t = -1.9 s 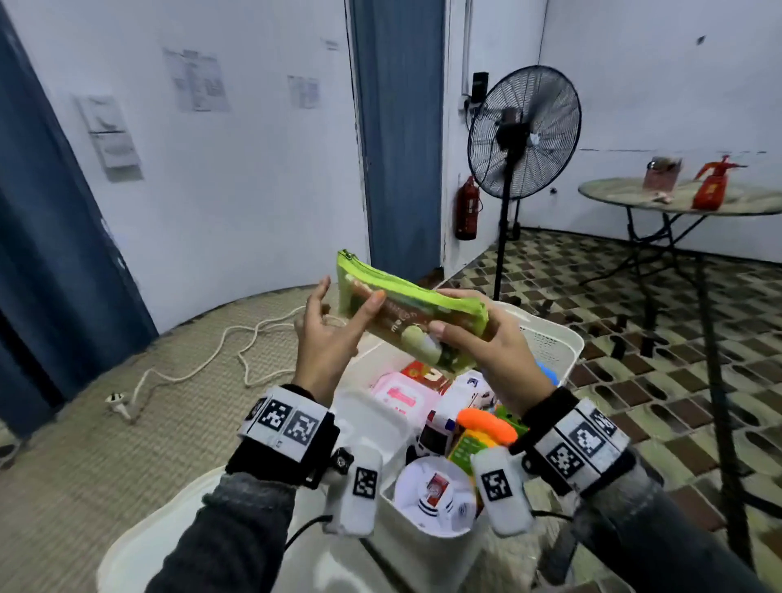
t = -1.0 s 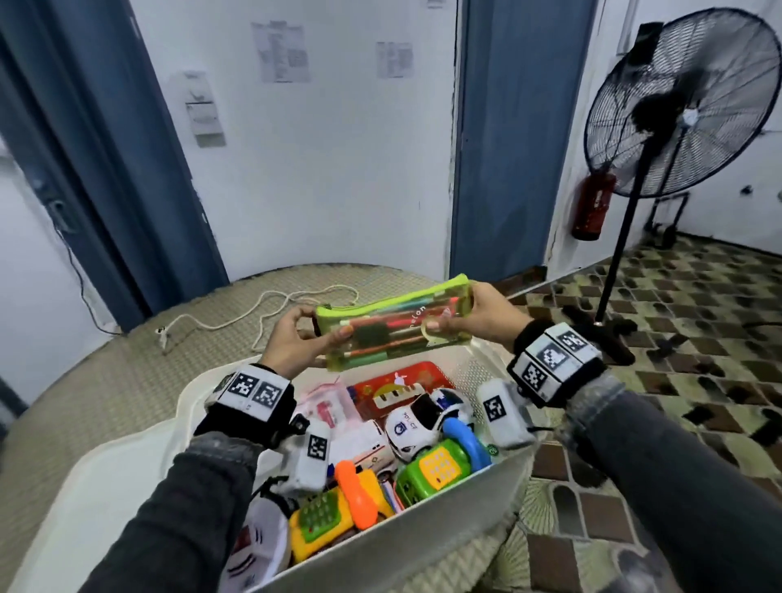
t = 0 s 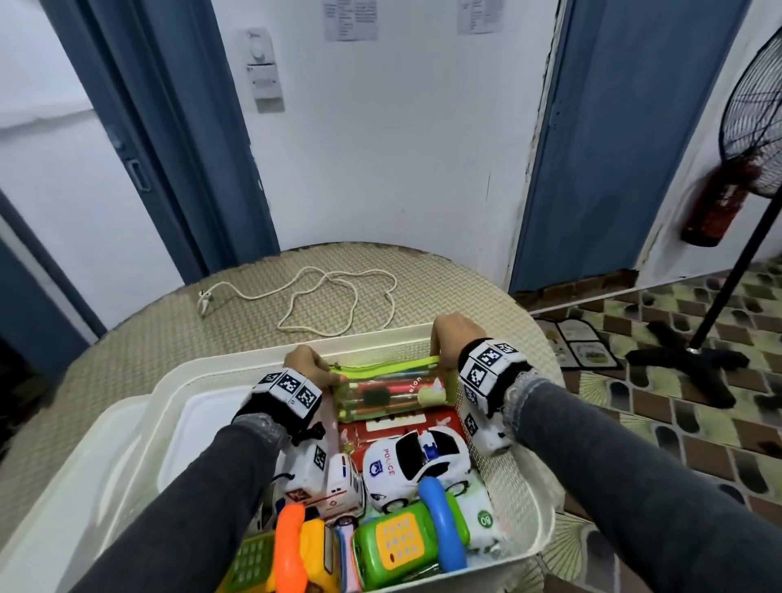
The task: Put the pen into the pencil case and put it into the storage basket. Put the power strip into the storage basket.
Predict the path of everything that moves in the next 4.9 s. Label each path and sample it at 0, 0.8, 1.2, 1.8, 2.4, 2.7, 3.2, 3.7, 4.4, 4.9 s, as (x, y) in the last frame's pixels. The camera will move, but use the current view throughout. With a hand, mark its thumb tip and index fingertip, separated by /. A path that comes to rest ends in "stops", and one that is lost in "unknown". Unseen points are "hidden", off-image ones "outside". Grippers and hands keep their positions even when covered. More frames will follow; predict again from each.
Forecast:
green transparent pencil case: (391, 389) (605, 209) stops
white power strip with cord: hidden (522, 406) (516, 403) (508, 399) (510, 348) (534, 278) (578, 163) (590, 126) (580, 134) (568, 126)
left hand: (346, 381)/(329, 376) (516, 270)/(521, 273) (595, 307)/(591, 312) (546, 417)/(486, 407) (527, 366)/(481, 346) (526, 279)/(499, 266) (572, 178)/(533, 149) (577, 97)/(552, 96) (552, 115)/(552, 118) (560, 160)/(534, 134)
right hand: (445, 350)/(437, 344) (547, 304)/(534, 301) (596, 349)/(587, 352) (507, 387)/(496, 384) (517, 341)/(498, 345) (535, 271)/(511, 262) (576, 161)/(557, 156) (578, 155)/(568, 123) (574, 156)/(563, 125) (558, 151)/(572, 93)

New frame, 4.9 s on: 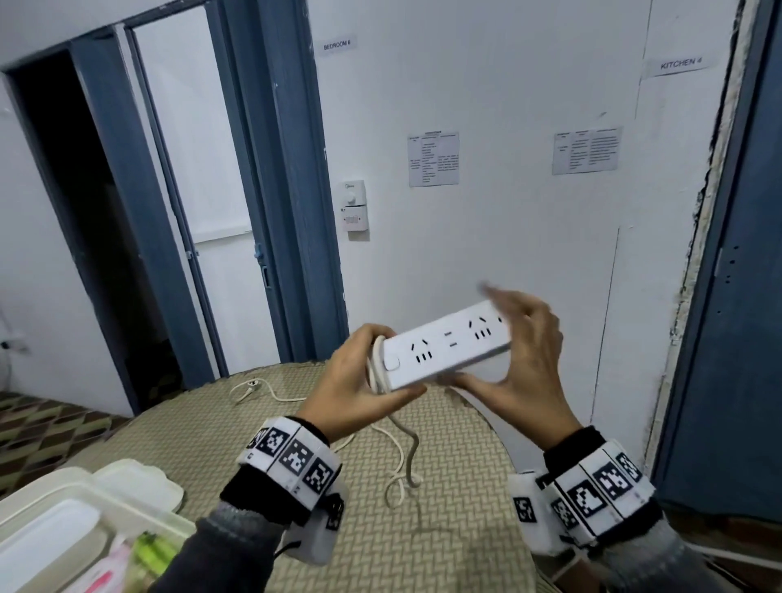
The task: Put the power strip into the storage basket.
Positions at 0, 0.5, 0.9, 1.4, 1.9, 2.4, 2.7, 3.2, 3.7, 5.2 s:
white power strip with cord: (441, 346) (373, 350) (395, 384) (400, 403) (413, 421) (420, 396) (403, 377) (342, 374) (368, 405) (366, 403)
left hand: (422, 391)/(399, 344) (370, 414)/(341, 350) (405, 428)/(383, 358) (406, 445)/(369, 341) (387, 463)/(366, 384) (388, 434)/(382, 370) (388, 406)/(351, 377) (338, 410)/(303, 373) (369, 441)/(339, 382) (340, 443)/(323, 366)
right hand: (445, 372)/(481, 296) (415, 415)/(407, 419) (389, 349)/(394, 341) (373, 368)/(425, 378) (398, 389)/(415, 393) (429, 404)/(418, 394) (372, 440)/(368, 424) (369, 441)/(365, 434) (345, 388)/(340, 383) (376, 426)/(374, 420)

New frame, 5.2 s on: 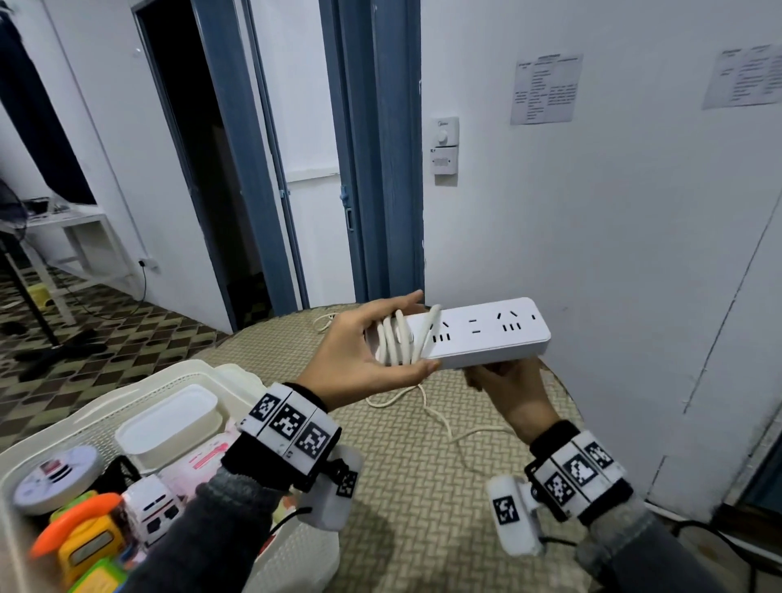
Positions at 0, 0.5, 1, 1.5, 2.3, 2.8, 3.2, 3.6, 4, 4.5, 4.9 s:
white power strip with cord: (462, 334) (434, 327) (467, 345) (468, 339) (467, 323) (445, 334) (446, 343) (440, 327) (456, 356) (454, 347) (430, 325)
left hand: (433, 367)/(420, 294) (424, 386)/(405, 305) (472, 388)/(450, 318) (474, 368)/(451, 311) (450, 352)/(432, 289) (438, 387)/(408, 319) (454, 373)/(420, 326) (428, 362)/(397, 323) (438, 385)/(412, 336) (430, 375)/(415, 313) (422, 363)/(398, 312)
right hand: (461, 362)/(462, 355) (442, 392)/(438, 384) (456, 347)/(467, 317) (472, 340)/(488, 298) (457, 376)/(461, 367) (463, 363)/(450, 356) (451, 334)/(446, 314) (467, 400)/(483, 343) (539, 291)/(537, 296) (470, 354)/(477, 349) (440, 402)/(426, 388)

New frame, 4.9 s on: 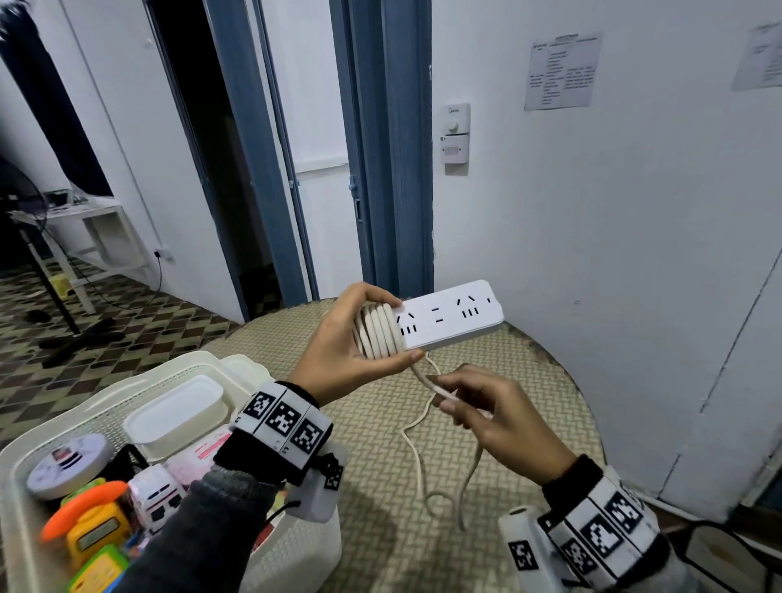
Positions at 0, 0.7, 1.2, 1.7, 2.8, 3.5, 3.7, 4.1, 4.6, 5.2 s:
white power strip with cord: (430, 320) (430, 355) (423, 349) (426, 359) (419, 335) (423, 367) (425, 375) (426, 376) (435, 383) (442, 383)
left hand: (421, 360)/(398, 307) (433, 388)/(414, 331) (417, 376)/(398, 332) (412, 379)/(402, 332) (429, 393)/(409, 310) (416, 422)/(408, 331) (412, 416)/(404, 342) (409, 423)/(395, 342) (433, 448)/(431, 340) (447, 418)/(429, 354)
right hand: (440, 399)/(426, 385) (433, 354)/(435, 325) (441, 378)/(452, 312) (483, 327)/(483, 315) (428, 340)/(414, 346) (432, 346)/(443, 351) (423, 357)/(452, 363) (426, 357)/(464, 363) (429, 366)/(465, 369) (433, 371)/(452, 357)

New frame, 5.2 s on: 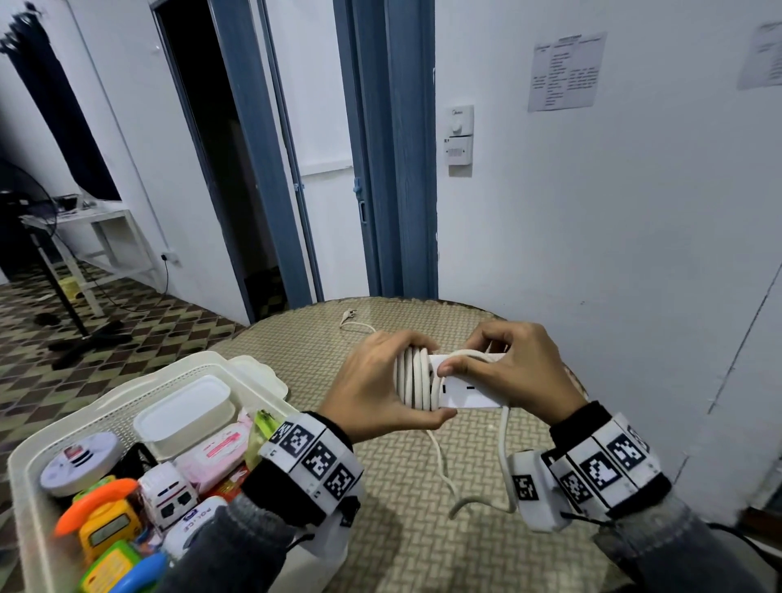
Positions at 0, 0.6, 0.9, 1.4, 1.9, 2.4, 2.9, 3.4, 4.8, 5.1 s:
white power strip with cord: (447, 380) (434, 352) (467, 351) (426, 342) (431, 357) (423, 342) (457, 335) (437, 335) (442, 374) (425, 348)
left hand: (453, 414)/(434, 351) (430, 389)/(410, 333) (451, 391)/(432, 292) (429, 392)/(397, 328) (453, 389)/(416, 341) (430, 379)/(396, 333) (458, 370)/(442, 297) (440, 369)/(418, 314) (458, 402)/(444, 345) (428, 363)/(416, 325)
right hand: (439, 367)/(458, 355) (508, 348)/(506, 333) (476, 351)/(473, 353) (473, 394)/(457, 385) (450, 339)/(442, 333) (516, 362)/(520, 346) (452, 370)/(452, 357) (458, 406)/(438, 385) (445, 374)/(465, 358) (460, 392)/(467, 323)

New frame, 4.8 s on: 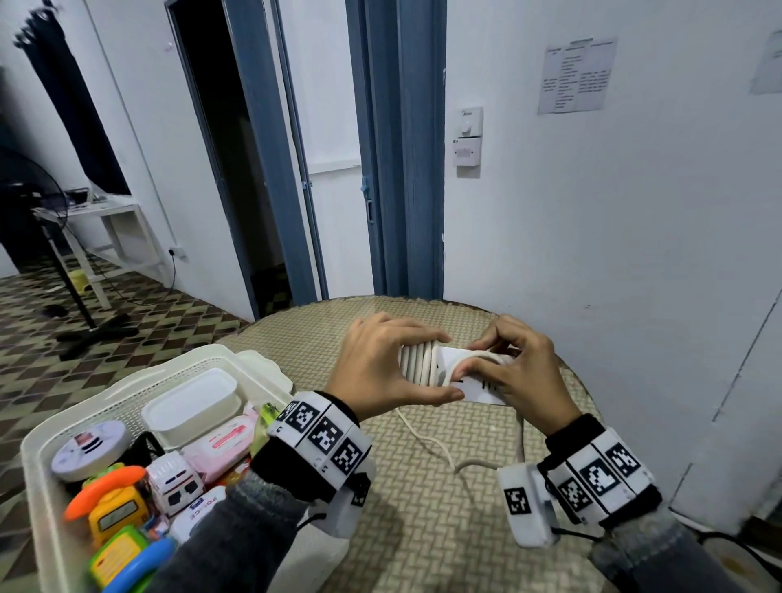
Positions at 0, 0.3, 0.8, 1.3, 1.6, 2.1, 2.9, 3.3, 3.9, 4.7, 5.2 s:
white power strip with cord: (448, 369) (432, 344) (443, 342) (415, 333) (429, 342) (428, 349) (407, 351) (441, 356) (401, 335) (429, 362) (412, 368)
left hand: (463, 397)/(451, 341) (435, 358)/(423, 321) (434, 347)/(426, 299) (406, 330)/(402, 306) (434, 383)/(423, 304) (438, 397)/(412, 327) (417, 377)/(395, 330) (439, 384)/(428, 316) (416, 368)/(391, 308) (445, 398)/(416, 328) (422, 397)/(408, 340)
right hand: (451, 370)/(471, 355) (465, 388)/(474, 321) (471, 360)/(471, 346) (440, 422)/(433, 414) (468, 354)/(448, 355) (445, 337)/(441, 307) (485, 369)/(487, 322) (461, 362)/(457, 354) (448, 377)/(424, 365) (434, 352)/(436, 336) (471, 337)/(467, 318)

